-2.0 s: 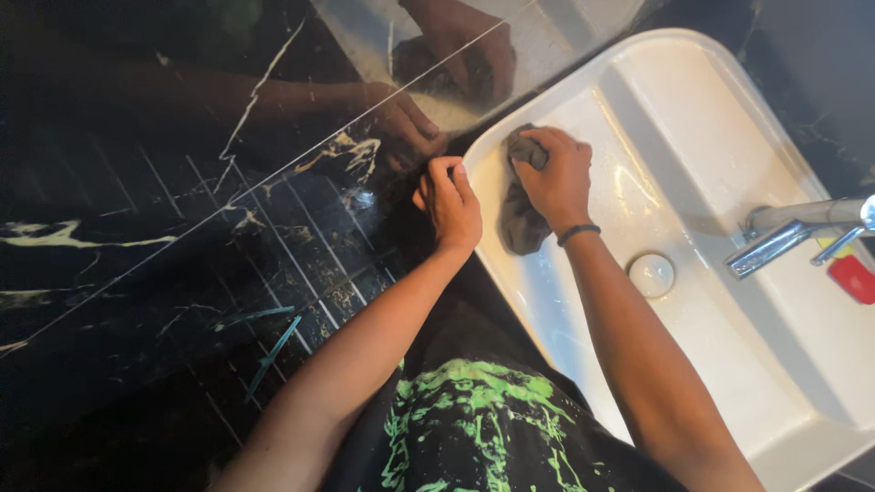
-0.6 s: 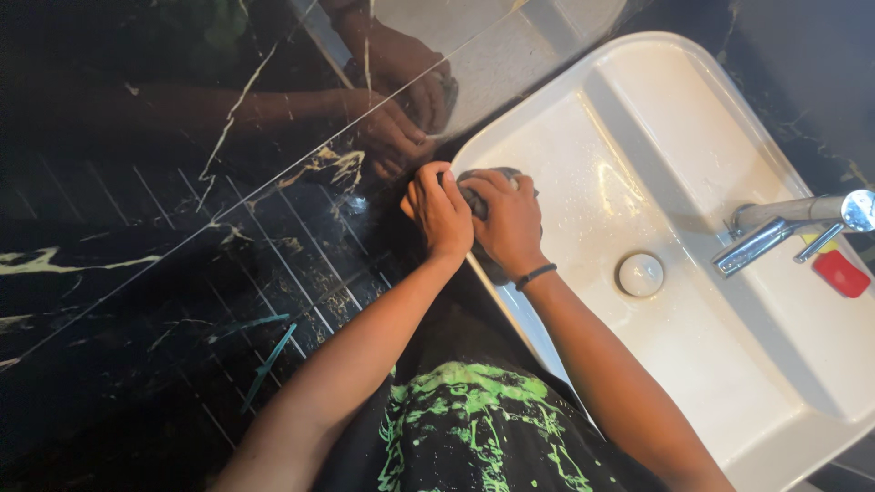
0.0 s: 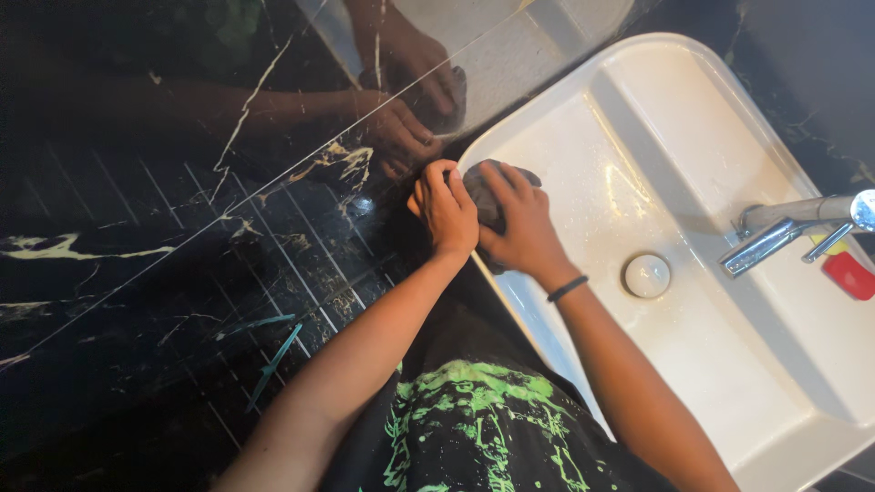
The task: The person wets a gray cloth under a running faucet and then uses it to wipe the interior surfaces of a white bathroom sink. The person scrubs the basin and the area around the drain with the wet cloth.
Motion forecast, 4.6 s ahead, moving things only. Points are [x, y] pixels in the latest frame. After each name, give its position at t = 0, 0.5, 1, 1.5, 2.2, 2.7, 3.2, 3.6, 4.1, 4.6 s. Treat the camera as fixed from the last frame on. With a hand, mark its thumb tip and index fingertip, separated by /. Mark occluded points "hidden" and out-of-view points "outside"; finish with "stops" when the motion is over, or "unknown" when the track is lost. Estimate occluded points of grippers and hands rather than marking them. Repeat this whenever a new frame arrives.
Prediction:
dark gray cloth: [492, 208] [495, 205] [518, 205] [496, 204] [493, 225] [497, 215] [503, 193] [499, 228] [499, 198] [497, 227]
right hand: [478, 227]/[486, 169] [491, 223]/[476, 180] [525, 202]/[513, 157] [498, 209]/[483, 170] [492, 236]/[476, 194] [497, 207]/[494, 166] [503, 194]/[496, 156] [505, 230]/[491, 190] [502, 198]/[489, 162] [493, 232]/[475, 199]

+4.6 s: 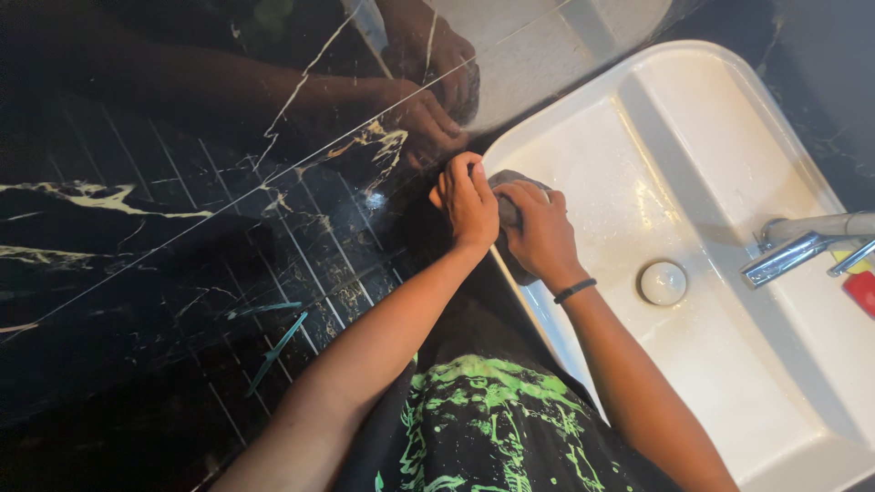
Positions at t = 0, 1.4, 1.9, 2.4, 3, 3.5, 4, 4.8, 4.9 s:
left hand: [481, 167]/[479, 157] [481, 168]/[480, 159] [480, 166]/[478, 157] [479, 169]/[477, 158] [478, 169]/[476, 159] [472, 174]/[470, 164] [474, 179]/[472, 168] stops
right hand: [511, 226]/[497, 192] [520, 201]/[524, 165] [504, 233]/[493, 194] [517, 199]/[520, 159] [505, 218]/[500, 178] [493, 236]/[503, 194] [495, 229]/[505, 189] [503, 233]/[510, 193] [508, 226]/[511, 187]

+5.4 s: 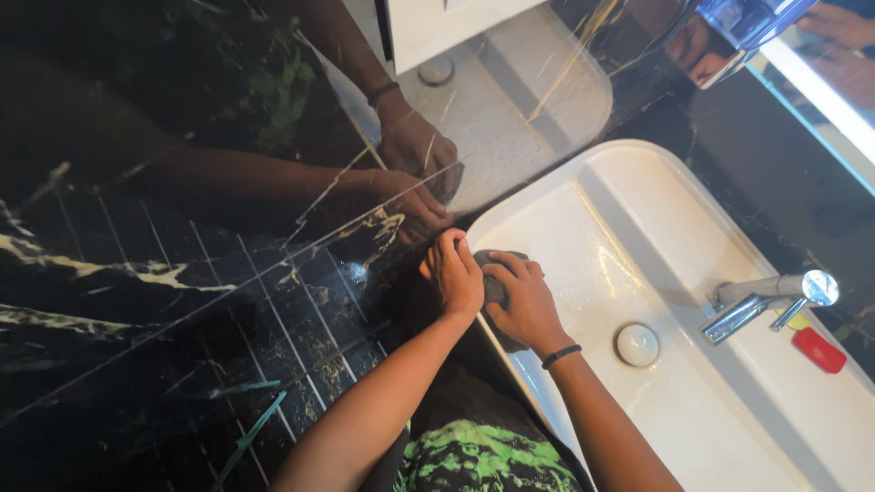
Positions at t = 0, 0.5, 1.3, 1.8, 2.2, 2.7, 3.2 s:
dark gray cloth: [499, 291] [501, 267] [513, 249] [500, 264] [500, 251] [501, 258] [505, 252]
right hand: [495, 304]/[484, 271] [498, 266]/[492, 231] [513, 243]/[527, 209] [498, 306]/[486, 244] [497, 275]/[495, 224] [502, 300]/[488, 249] [501, 288]/[493, 241]

